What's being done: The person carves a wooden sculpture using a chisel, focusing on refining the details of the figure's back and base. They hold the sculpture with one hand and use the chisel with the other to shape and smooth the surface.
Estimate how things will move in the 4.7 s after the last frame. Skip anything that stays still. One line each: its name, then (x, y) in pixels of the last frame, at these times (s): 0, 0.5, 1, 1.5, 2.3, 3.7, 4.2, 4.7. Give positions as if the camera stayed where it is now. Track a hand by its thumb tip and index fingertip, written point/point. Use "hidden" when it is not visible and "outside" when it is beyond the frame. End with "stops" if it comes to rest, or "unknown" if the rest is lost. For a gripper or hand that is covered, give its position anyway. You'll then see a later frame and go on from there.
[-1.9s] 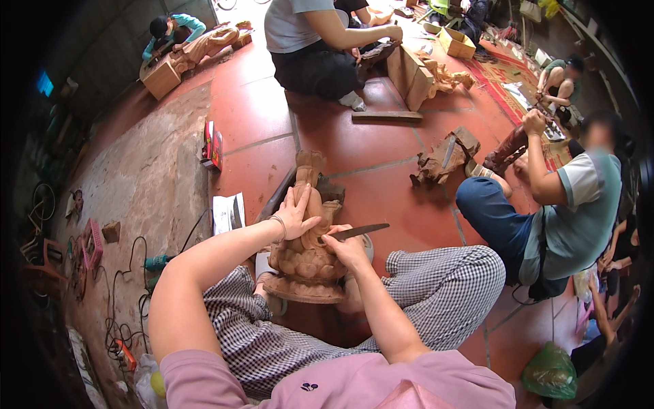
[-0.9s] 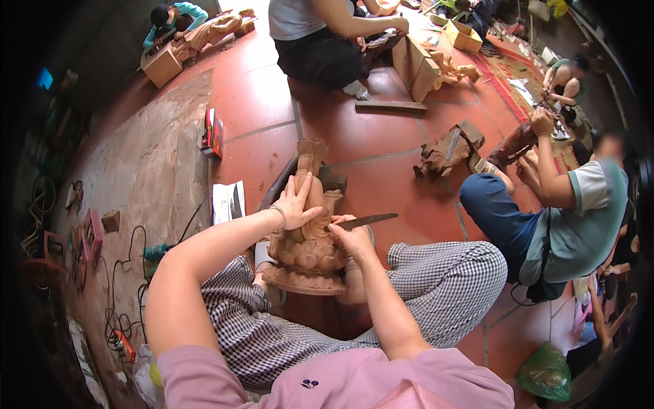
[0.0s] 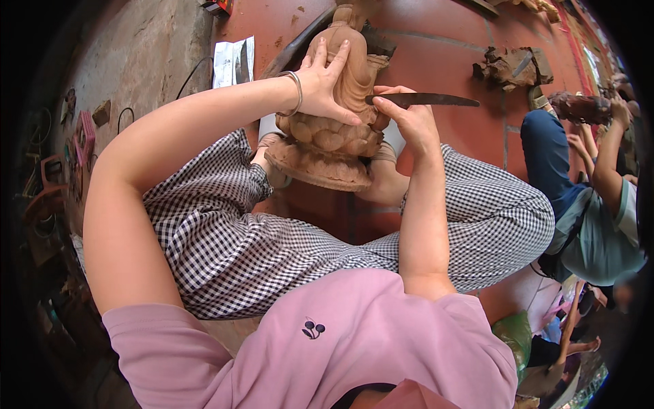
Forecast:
carved wooden Buddha statue: (335, 102) (334, 104) (333, 105) (333, 107) hidden (336, 109) (324, 111) (323, 109)
flat metal carving blade: (422, 99) (415, 101) (413, 108) (416, 100) (414, 102) (419, 124) (407, 97) (374, 101)
right hand: (375, 101)/(376, 95) (363, 100)/(368, 99) (364, 97)/(368, 95) (361, 98)/(367, 94) (367, 98)/(371, 92) (386, 100)/(386, 95) stops

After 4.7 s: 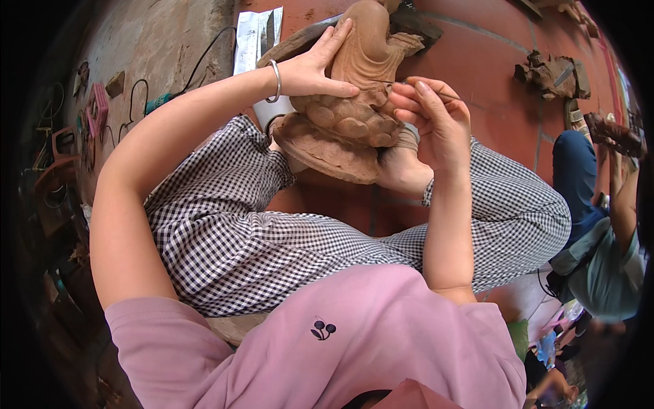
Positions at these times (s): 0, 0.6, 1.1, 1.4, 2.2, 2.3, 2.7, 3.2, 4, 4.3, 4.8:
carved wooden Buddha statue: (353, 90) hidden hidden hidden hidden hidden hidden hidden (361, 69) stops
flat metal carving blade: (411, 86) (435, 84) (445, 83) (448, 84) (438, 90) (449, 85) (452, 89) (440, 84) (415, 112) (420, 108) (429, 102)
right hand: (422, 83)/(408, 73) (383, 74)/(391, 78) (391, 69)/(392, 73) (396, 70)/(395, 74) (389, 70)/(394, 73) (399, 67)/(397, 72) (403, 68)/(398, 72) (395, 71)/(395, 72) (396, 74)/(398, 73) (399, 76)/(401, 76) (396, 77)/(395, 77)

